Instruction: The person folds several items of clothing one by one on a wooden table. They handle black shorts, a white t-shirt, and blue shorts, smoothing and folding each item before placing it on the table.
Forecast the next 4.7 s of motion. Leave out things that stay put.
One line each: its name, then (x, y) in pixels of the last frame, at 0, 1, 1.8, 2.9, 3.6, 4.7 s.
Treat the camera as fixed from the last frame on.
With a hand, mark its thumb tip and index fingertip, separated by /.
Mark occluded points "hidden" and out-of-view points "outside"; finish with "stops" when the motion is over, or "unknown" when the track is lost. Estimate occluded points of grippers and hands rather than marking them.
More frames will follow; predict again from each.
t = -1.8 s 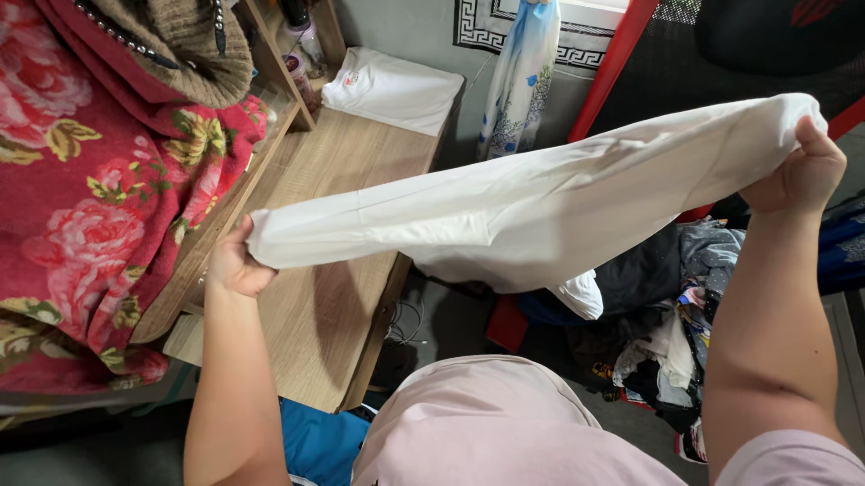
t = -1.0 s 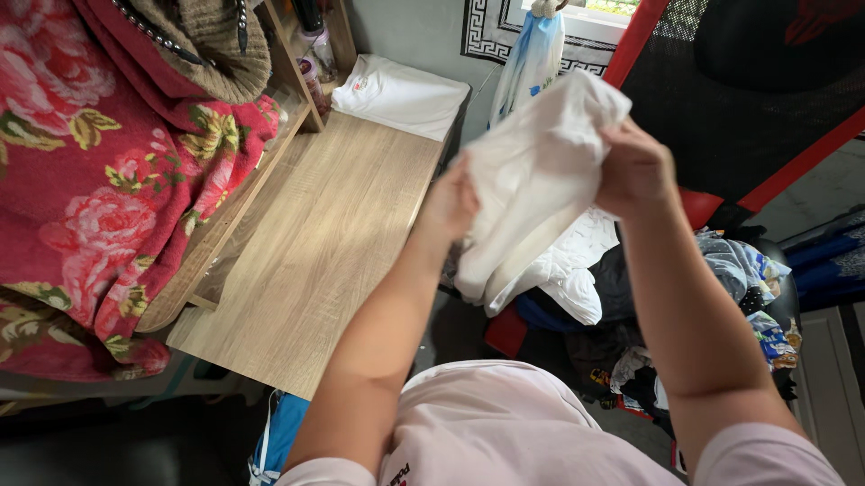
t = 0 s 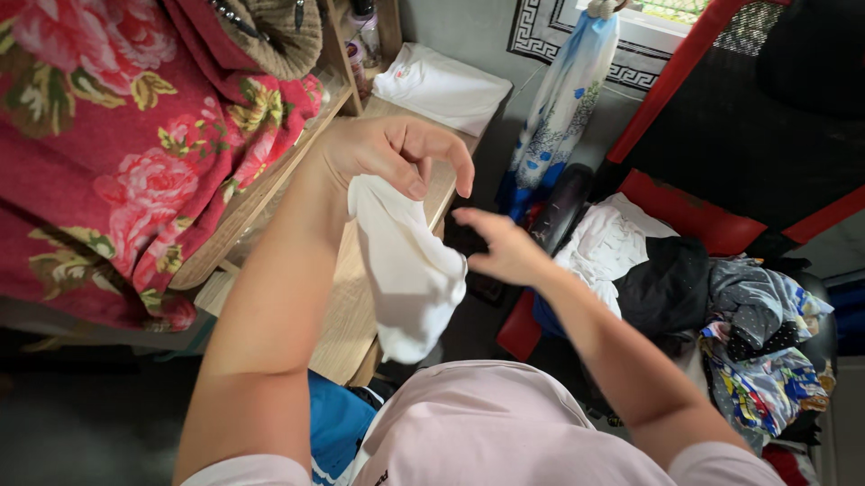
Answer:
white t-shirt: (408, 277) (431, 265) (429, 237) (455, 228) (477, 216) (332, 216)
left hand: (414, 199)/(455, 189) (437, 242)/(438, 229) (434, 140)/(439, 128) (401, 179)/(403, 165) (409, 170)/(389, 179) (201, 93)/(211, 86)
right hand: (472, 260)/(463, 223) (472, 190)/(465, 179) (511, 222)/(482, 236) (593, 187)/(579, 184) (618, 141)/(620, 135) (459, 289)/(452, 296)

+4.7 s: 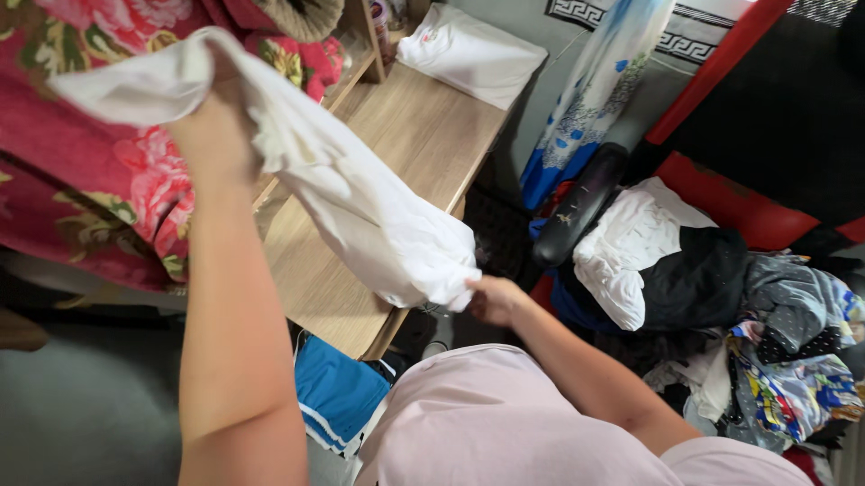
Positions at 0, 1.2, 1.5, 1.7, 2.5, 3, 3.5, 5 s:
white t-shirt: (345, 196) (384, 228) (364, 238) (349, 256) (327, 194) (373, 245) (378, 244) (390, 168)
left hand: (211, 58)/(221, 50) (163, 203)/(174, 211) (165, 305)/(154, 263) (126, 343)/(120, 298) (161, 250)/(172, 244) (284, 346)/(281, 357) (241, 337)/(259, 327) (289, 244)/(279, 212)
right hand: (470, 276)/(463, 283) (684, 38)/(673, 16) (688, 24)/(693, 18) outside (426, 10)/(428, 7) (480, 136)/(479, 123) (470, 137)/(482, 136) (391, 190)/(397, 194)

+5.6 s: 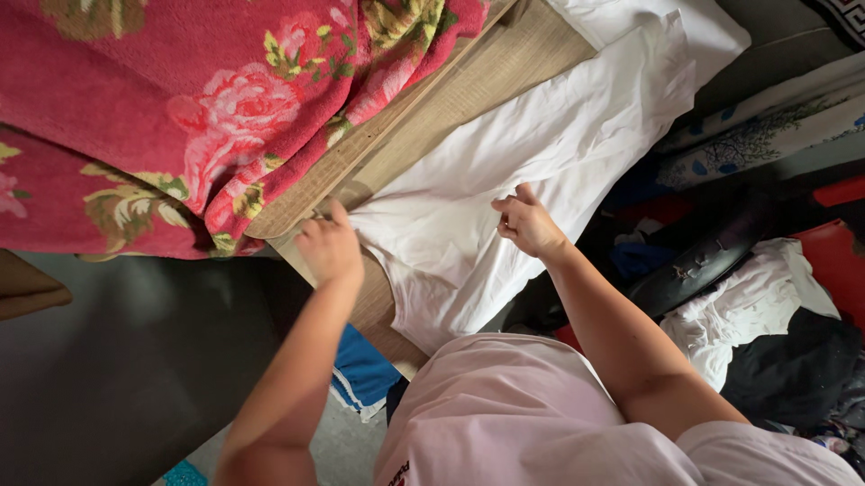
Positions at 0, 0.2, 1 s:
left hand: (348, 225)/(341, 203) (428, 273)/(451, 251) (397, 240)/(395, 226)
right hand: (494, 196)/(507, 190) (510, 198)/(512, 197) (580, 179)/(582, 188)

